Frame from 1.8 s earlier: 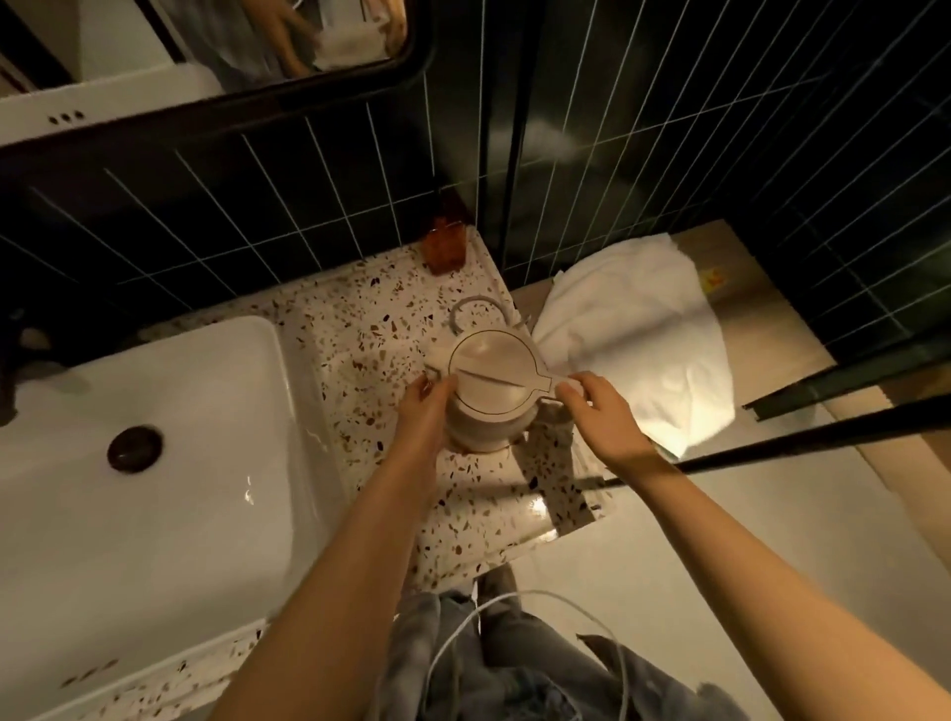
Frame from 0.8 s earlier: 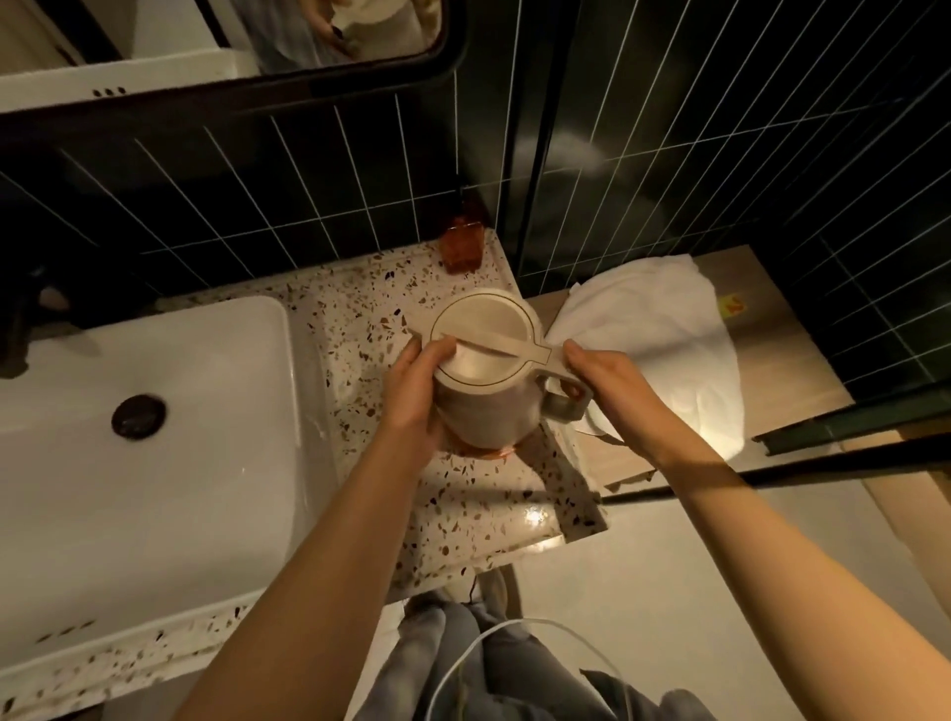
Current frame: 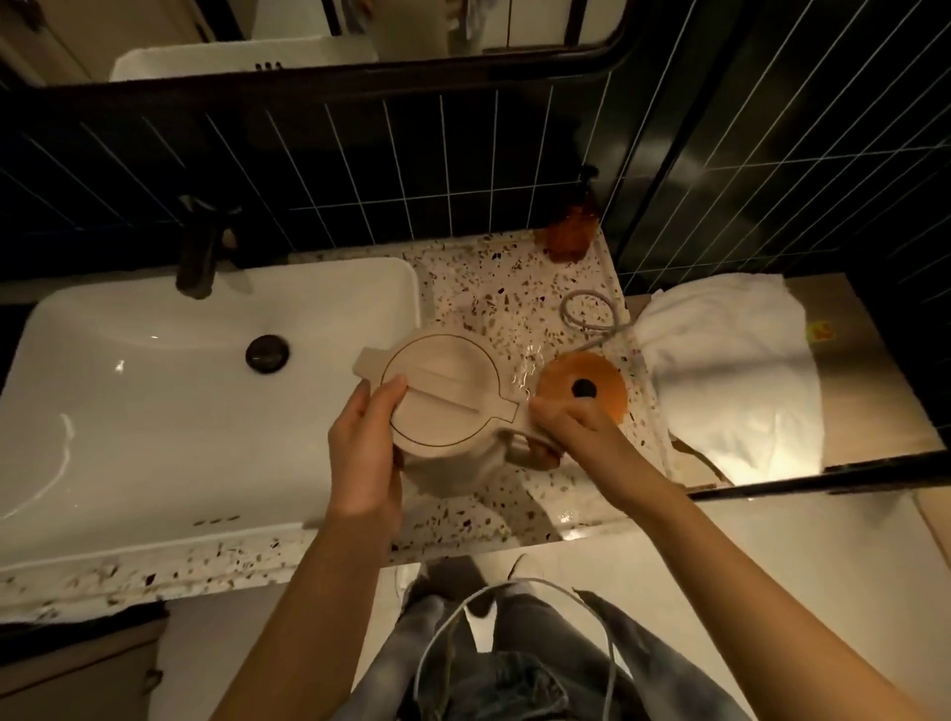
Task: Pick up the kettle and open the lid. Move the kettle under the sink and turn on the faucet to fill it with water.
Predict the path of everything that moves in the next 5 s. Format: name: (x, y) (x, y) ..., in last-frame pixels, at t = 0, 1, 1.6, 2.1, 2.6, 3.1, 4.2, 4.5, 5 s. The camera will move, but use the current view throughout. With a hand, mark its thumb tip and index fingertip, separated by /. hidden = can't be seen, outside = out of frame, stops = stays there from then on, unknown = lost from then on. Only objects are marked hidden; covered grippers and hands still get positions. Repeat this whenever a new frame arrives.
beige electric kettle: (447, 410) (386, 432) (381, 432) (375, 428) (374, 420) (408, 433) (221, 351) (215, 355) (208, 336)
left hand: (399, 379)/(401, 358) (339, 397)/(313, 350) (358, 392)/(349, 357) (426, 419)/(407, 363) (430, 427)/(449, 378) (357, 392)/(365, 375) (179, 318)/(204, 318) (180, 315)/(201, 318) (171, 301)/(189, 300)
right hand: (530, 400)/(544, 451) (463, 461)/(476, 498) (455, 451)/(470, 499) (478, 452)/(456, 492) (475, 448)/(473, 491) (481, 444)/(480, 497) (269, 321)/(263, 357) (255, 317)/(260, 349) (246, 294)/(250, 326)

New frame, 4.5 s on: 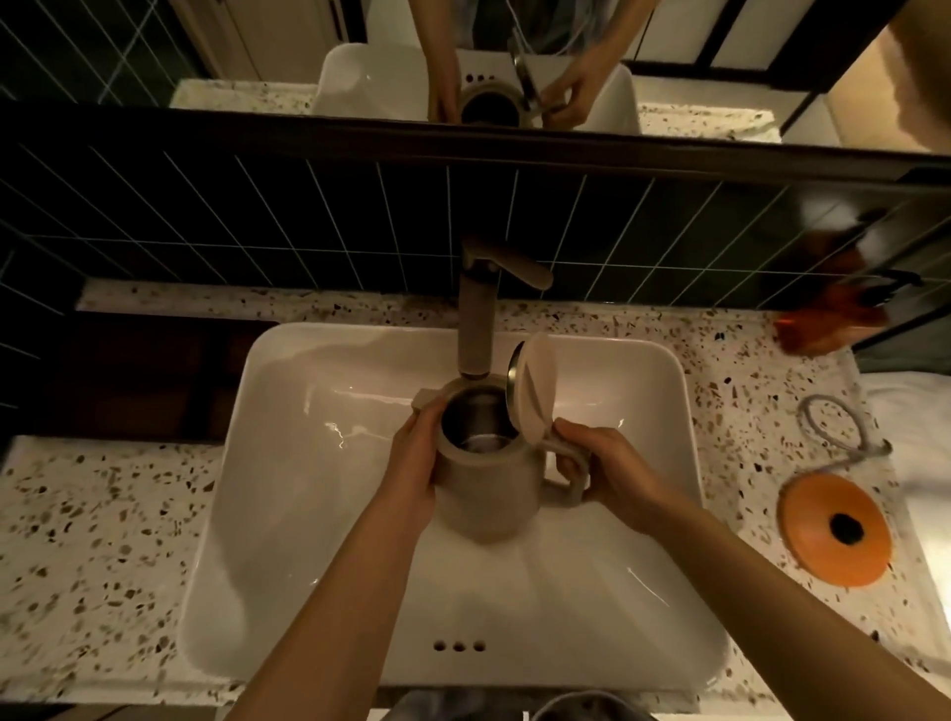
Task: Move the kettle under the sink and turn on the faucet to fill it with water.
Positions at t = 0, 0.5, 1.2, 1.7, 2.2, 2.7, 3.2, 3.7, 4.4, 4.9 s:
beige electric kettle: (489, 453) (480, 428) (475, 416) (480, 418) (485, 407) (481, 409) (478, 411) stops
left hand: (452, 397)/(465, 399) (438, 376)/(450, 374) (441, 393)/(434, 380) (479, 306)/(489, 275) (528, 289)/(532, 252) (524, 276)/(529, 238) (529, 273)/(515, 220) (427, 367)/(427, 372) (416, 367)/(430, 375) (418, 359)/(432, 369)
right hand: (552, 421)/(558, 463) (545, 391)/(552, 435) (543, 386)/(536, 433) (547, 393)/(534, 424) (559, 385)/(550, 406) (559, 389)/(550, 405) (555, 387)/(547, 403) (556, 388)/(553, 405) (545, 379)/(529, 418) (541, 388)/(521, 414)

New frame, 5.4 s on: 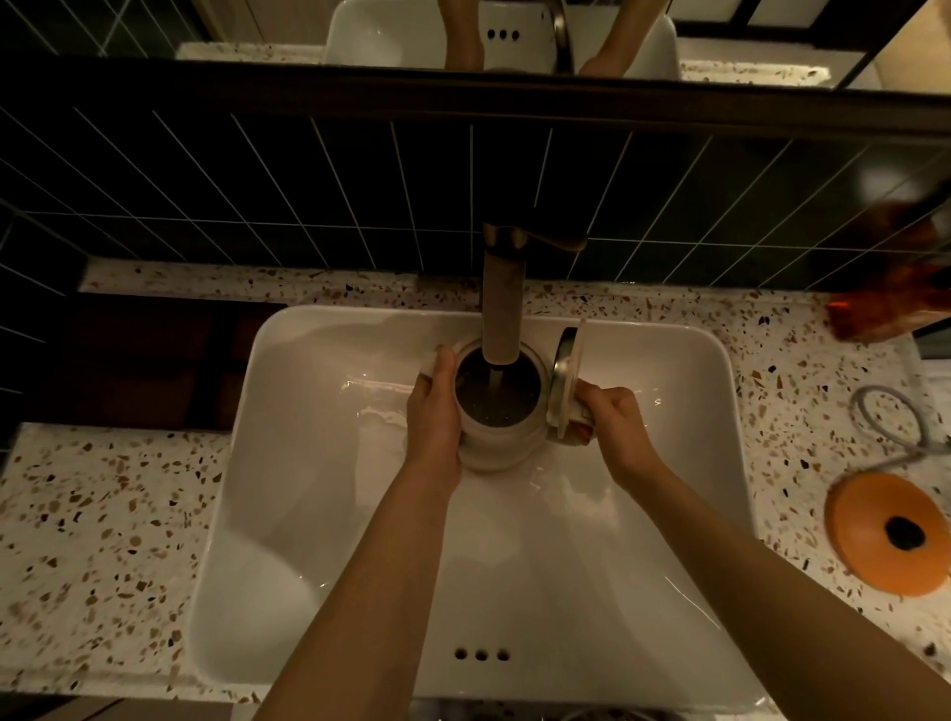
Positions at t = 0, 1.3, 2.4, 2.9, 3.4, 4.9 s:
right hand: (576, 380)/(570, 430) (579, 381)/(573, 418) (577, 385)/(568, 427) (576, 386)/(569, 428) (578, 387)/(569, 428) (588, 379)/(594, 403)

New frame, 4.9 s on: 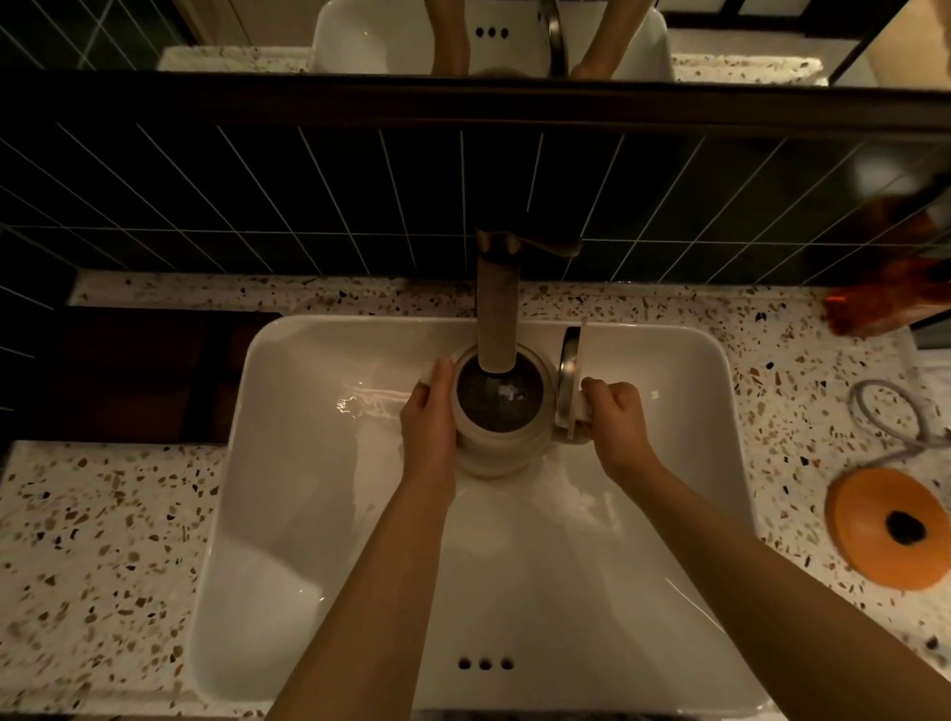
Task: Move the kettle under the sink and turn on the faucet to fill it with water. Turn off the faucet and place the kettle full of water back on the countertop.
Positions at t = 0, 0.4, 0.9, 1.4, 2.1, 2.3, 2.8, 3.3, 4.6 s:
beige electric kettle: (501, 409) (500, 410) (502, 407) (501, 409) (498, 408) (496, 409) (496, 413) (504, 457) outside
left hand: (447, 357)/(459, 367) (448, 359)/(441, 361) (524, 271)/(530, 205) (541, 269)/(553, 215) (402, 348)/(385, 332) (415, 367)/(449, 393) (451, 377)/(456, 374) (454, 410)/(473, 412) outside/(822, 679)
right hand: (585, 384)/(592, 409) (585, 380)/(593, 407) (586, 382)/(588, 412) (586, 379)/(590, 407) (585, 382)/(576, 409) (587, 382)/(588, 407) (580, 392)/(574, 422) (600, 437)/(588, 472) outside

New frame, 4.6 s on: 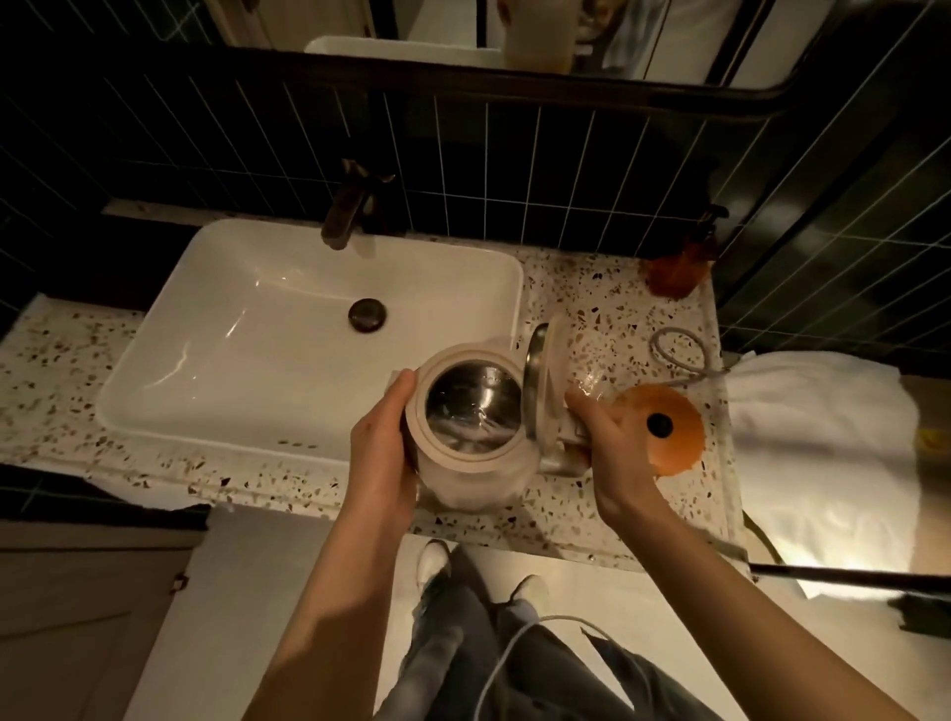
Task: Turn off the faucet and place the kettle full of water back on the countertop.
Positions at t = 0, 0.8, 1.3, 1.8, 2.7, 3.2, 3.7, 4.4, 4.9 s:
beige electric kettle: (475, 425) (481, 428) (465, 420) (485, 425) (480, 427) (531, 422) (672, 406) (707, 409) (704, 408)
left hand: (411, 371)/(437, 380) (474, 346)/(476, 311) (565, 380)/(568, 301) (476, 379)/(475, 333) (438, 397)/(438, 381) (491, 394)/(490, 374) (644, 371)/(634, 356) (683, 381)/(667, 359) (687, 385)/(667, 368)
right hand: (568, 388)/(561, 435) (566, 400)/(560, 448) (566, 403)/(567, 456) (560, 404)/(550, 445) (564, 402)/(562, 451) (624, 401)/(606, 444) (762, 381)/(733, 438) (785, 410)/(765, 454) (784, 414)/(770, 429)

